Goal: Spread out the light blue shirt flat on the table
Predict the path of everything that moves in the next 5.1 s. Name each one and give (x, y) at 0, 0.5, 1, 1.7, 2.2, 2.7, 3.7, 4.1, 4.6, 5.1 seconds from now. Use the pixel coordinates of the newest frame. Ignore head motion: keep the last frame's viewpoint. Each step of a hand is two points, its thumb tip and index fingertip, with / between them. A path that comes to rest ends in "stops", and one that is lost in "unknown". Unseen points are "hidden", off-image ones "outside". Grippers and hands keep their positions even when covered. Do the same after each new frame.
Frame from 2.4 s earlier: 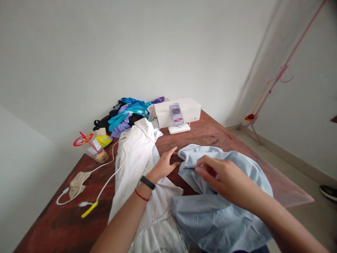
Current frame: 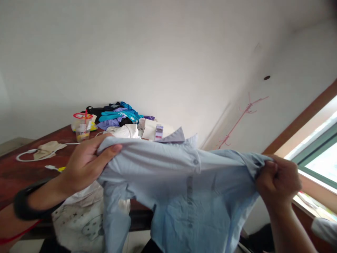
light blue button-up shirt: (187, 197) (151, 210) (148, 202) (166, 187) (163, 187) (161, 187) (159, 170) stops
left hand: (120, 147)/(120, 150) (125, 177)/(128, 175) (120, 175)/(118, 171) unknown
right hand: (264, 162)/(257, 160) (182, 184)/(182, 188) (166, 180)/(167, 184) (203, 170)/(199, 170) unknown

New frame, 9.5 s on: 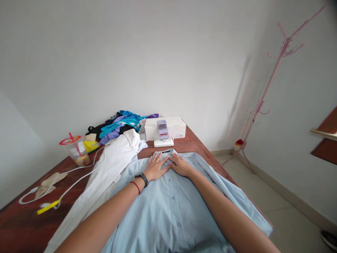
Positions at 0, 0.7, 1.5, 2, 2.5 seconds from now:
light blue button-up shirt: (173, 205) (173, 205) (173, 205) (169, 215) (170, 214)
left hand: (170, 167)/(168, 157) (170, 167)/(168, 157) (137, 216)/(138, 193) (80, 249)/(83, 229) outside/(77, 251)

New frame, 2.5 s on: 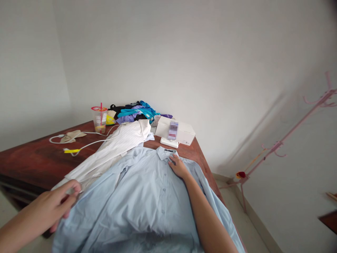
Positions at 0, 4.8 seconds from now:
light blue button-up shirt: (157, 201) (165, 196)
left hand: (82, 193)/(81, 191) (169, 138)/(172, 137)

